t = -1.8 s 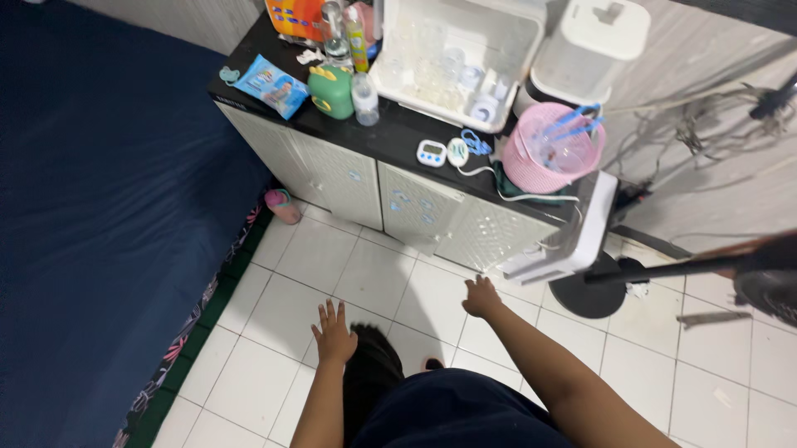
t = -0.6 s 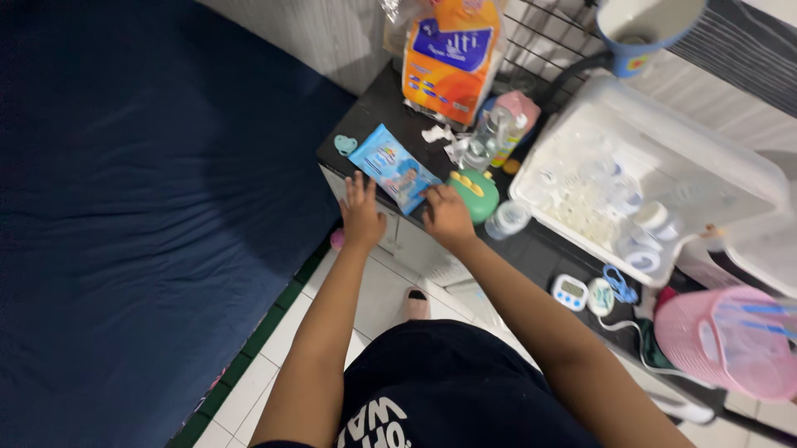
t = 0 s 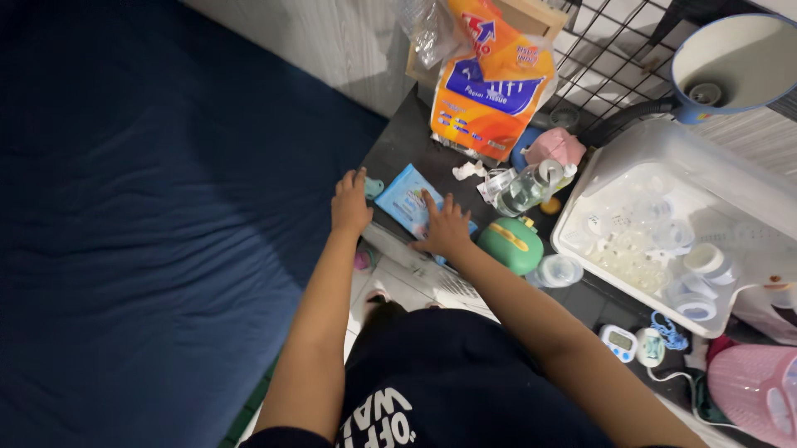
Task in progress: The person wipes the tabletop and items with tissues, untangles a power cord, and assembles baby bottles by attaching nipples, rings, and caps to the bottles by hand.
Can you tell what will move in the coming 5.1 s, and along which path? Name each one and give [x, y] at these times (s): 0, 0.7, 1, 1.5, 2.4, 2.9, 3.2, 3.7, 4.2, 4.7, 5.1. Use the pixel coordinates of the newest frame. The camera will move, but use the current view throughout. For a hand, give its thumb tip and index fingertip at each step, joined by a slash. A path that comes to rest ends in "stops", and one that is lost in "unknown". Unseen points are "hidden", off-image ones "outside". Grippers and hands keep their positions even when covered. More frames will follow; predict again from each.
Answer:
teal pacifier: [372, 188] [335, 166] [346, 172] [362, 156] [380, 117] [364, 130] [366, 133] [372, 130] [385, 137] [370, 156] [364, 179]
orange facial tissue bag: [489, 87] [489, 87] [489, 87] [444, 41] [456, 75] [454, 81] [456, 79] [451, 47] [459, 49] stops
white tissue sheet: hidden hidden hidden hidden hidden hidden hidden outside outside [425, 163] [354, 96]
left hand: [370, 210]/[362, 169] [339, 179]/[333, 163] [352, 184]/[343, 166] [365, 171]/[360, 151] [385, 134]/[380, 112] [368, 145]/[363, 124] [369, 147]/[364, 129] [375, 145]/[369, 123] [384, 152]/[378, 136] [372, 171]/[364, 157] [367, 194]/[359, 178]
right hand: [414, 250]/[427, 189] [443, 153]/[440, 145] [411, 79]/[408, 61] outside [451, 31]/[450, 29] [454, 37]/[454, 34] [454, 52]/[453, 49] outside outside [433, 161]/[429, 147] [373, 99]/[359, 85]

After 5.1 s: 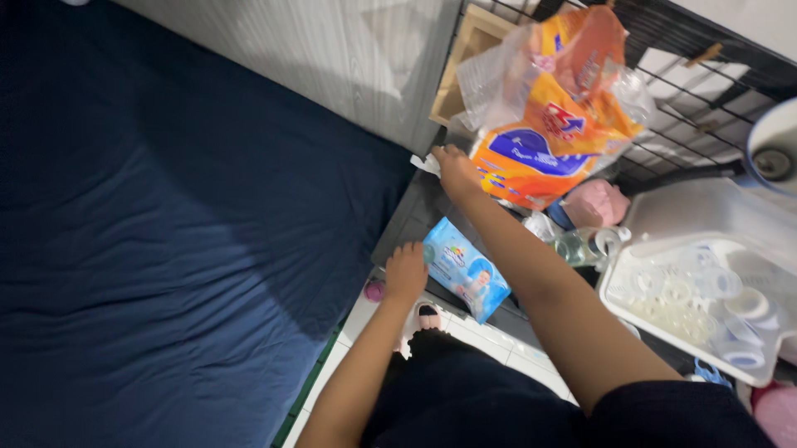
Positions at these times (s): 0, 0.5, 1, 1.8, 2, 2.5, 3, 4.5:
teal pacifier: [426, 253] [421, 249] [435, 253] [374, 238] [382, 234] [413, 204] [425, 187] [449, 230]
blue baby wipes pack: [464, 268] [464, 268] [461, 267] [399, 253] [399, 240] [425, 195] [429, 204] [438, 220]
white tissue sheet: [427, 163] [417, 178] [406, 216] [469, 249] [431, 215] [467, 280] [428, 283] [489, 256]
left hand: [425, 266]/[420, 249] [422, 261]/[415, 243] [445, 269]/[432, 256] [380, 257]/[363, 240] [387, 250]/[372, 230] [414, 229]/[399, 200] [431, 209]/[418, 186] [456, 249]/[442, 229]
right hand: [447, 170]/[434, 153] [432, 174]/[422, 167] [413, 209]/[401, 205] [472, 244]/[462, 235] [439, 213]/[433, 205] [467, 278]/[466, 270] [437, 285]/[427, 279] [501, 268]/[498, 257]

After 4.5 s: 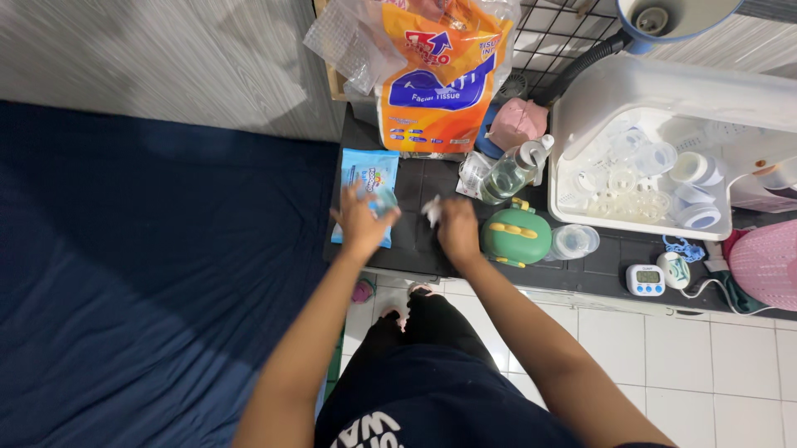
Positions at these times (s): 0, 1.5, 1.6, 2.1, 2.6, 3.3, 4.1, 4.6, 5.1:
teal pacifier: [384, 200] [369, 201] stops
white tissue sheet: [432, 210] [427, 249] [421, 244] [428, 249] [437, 246] [449, 242] [461, 206] [468, 186] [468, 196]
white paper tags on string: [474, 174] [446, 212] [446, 213] [443, 211] [441, 215] [438, 220] [441, 222] [441, 222] [437, 229]
clear pump bottle: [513, 172] [513, 172] [513, 172] [513, 172] [513, 172] [454, 121] [434, 147] [426, 156] [432, 155]
left hand: [397, 215]/[379, 202] [374, 214]/[362, 196] [374, 214]/[360, 197] [380, 218]/[359, 191] [470, 210]/[460, 167] [473, 149]/[458, 106] [446, 165]/[422, 125] [428, 214]/[395, 184] [443, 177]/[410, 140]
right hand: [447, 218]/[441, 209] [436, 246]/[430, 231] [433, 241]/[424, 227] [440, 257]/[424, 242] [446, 228]/[442, 211] [424, 243]/[423, 233] [462, 194]/[464, 193] [471, 178]/[487, 174] [461, 189]/[468, 190]

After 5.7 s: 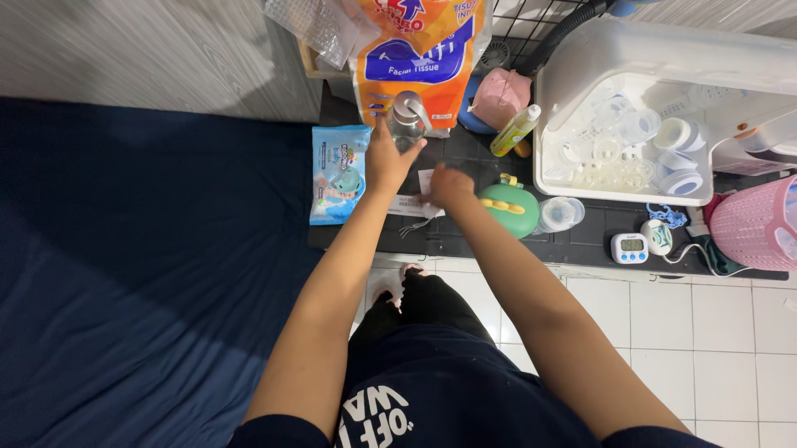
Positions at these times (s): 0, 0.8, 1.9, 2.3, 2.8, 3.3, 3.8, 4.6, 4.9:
white tissue sheet: hidden hidden [449, 131] [465, 216] [486, 234] [509, 253] [502, 255] [515, 267] [532, 263]
clear pump bottle: [406, 121] [411, 141] [402, 136] [402, 136] [402, 136] [402, 136] [402, 136] [412, 133] [449, 118]
green container with yellow trim: [509, 209] [509, 209] [416, 217] [447, 193] [475, 170] [476, 163] [472, 177] [468, 186] [468, 186]
left hand: [425, 142]/[388, 112] [415, 175]/[382, 156] [416, 254]/[426, 193] [443, 232]/[458, 170] [476, 206]/[493, 145] [482, 197]/[495, 139] [472, 211]/[497, 157] [440, 138]/[425, 99] [473, 117]/[462, 87]
right hand: [417, 204]/[446, 168] [523, 308]/[528, 309] [466, 141]/[463, 122] [468, 223]/[458, 213] [495, 160]/[496, 150] [516, 260]/[500, 246] [519, 255]/[510, 242] [533, 273]/[519, 258] [552, 270]/[534, 251]

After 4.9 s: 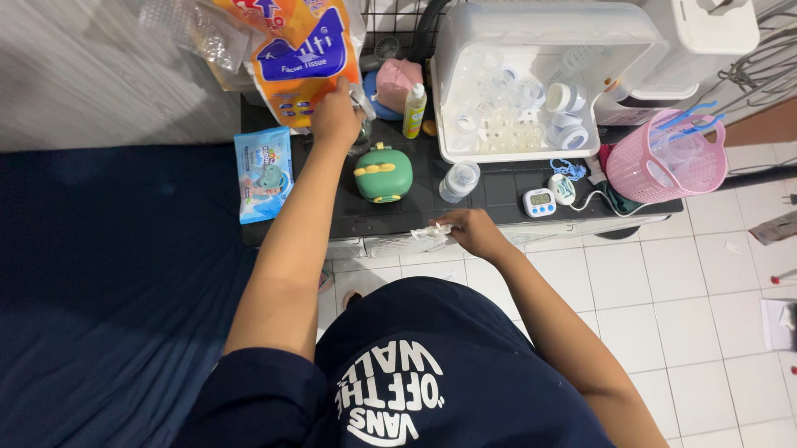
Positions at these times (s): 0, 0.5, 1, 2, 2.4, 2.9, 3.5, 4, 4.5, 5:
white tissue sheet: [432, 231] [440, 228] [474, 205] [330, 228] [430, 214] [438, 183] [522, 225] [621, 193] [499, 176] [533, 206]
clear pump bottle: [359, 118] [385, 103] stops
capped baby bottle: [458, 182] [458, 182] [455, 169] [314, 176] [323, 168] stops
white and blue digital timer: [539, 203] [539, 203] [539, 203] [539, 203] [539, 203] [539, 203] [539, 203] [555, 200] [459, 184] [462, 173]
left hand: [362, 112]/[344, 87] [397, 120]/[361, 72] [465, 173]/[463, 142] [325, 184]/[308, 152] [342, 183]/[295, 128] [364, 175]/[332, 126] [478, 195]/[491, 164] [569, 212]/[568, 182] [467, 197]/[458, 167] [438, 166]/[435, 147]
right hand: [451, 235]/[431, 221] [459, 230]/[444, 215] [483, 207]/[479, 201] [341, 235]/[322, 227] [438, 223]/[422, 215] [446, 186]/[435, 175] [533, 222]/[522, 211] [635, 198]/[627, 179] [510, 175]/[500, 165] [546, 209]/[532, 195]

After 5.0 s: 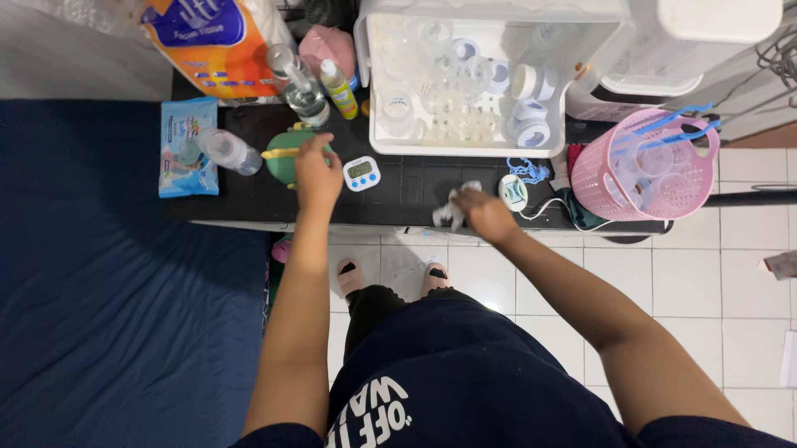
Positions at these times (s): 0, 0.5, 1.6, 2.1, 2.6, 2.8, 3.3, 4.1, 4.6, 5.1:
white tissue sheet: [453, 208] [458, 200] [461, 196] [460, 214] [474, 199] [472, 198] [465, 195] [455, 191] [458, 181] [516, 168]
blue pacifier chain: [528, 171] [528, 171] [528, 171] [528, 171] [528, 171] [530, 166] [530, 162] [419, 143] [420, 161] [413, 170]
left hand: [335, 158]/[331, 137] [412, 158]/[422, 149] [425, 190]/[428, 186] [434, 178]/[439, 174] [471, 177]/[486, 160] [519, 187]/[539, 165] [525, 183]/[530, 172] [420, 166]/[428, 144] [425, 192]/[436, 174] [510, 212]/[526, 194]
right hand: [468, 212]/[454, 196] [472, 208]/[458, 191] [479, 199]/[473, 189] [481, 215]/[471, 206] [468, 219]/[463, 206] [465, 228]/[462, 222] [497, 245]/[488, 234] [474, 198]/[464, 182] [477, 183]/[467, 169] [538, 174]/[533, 157]

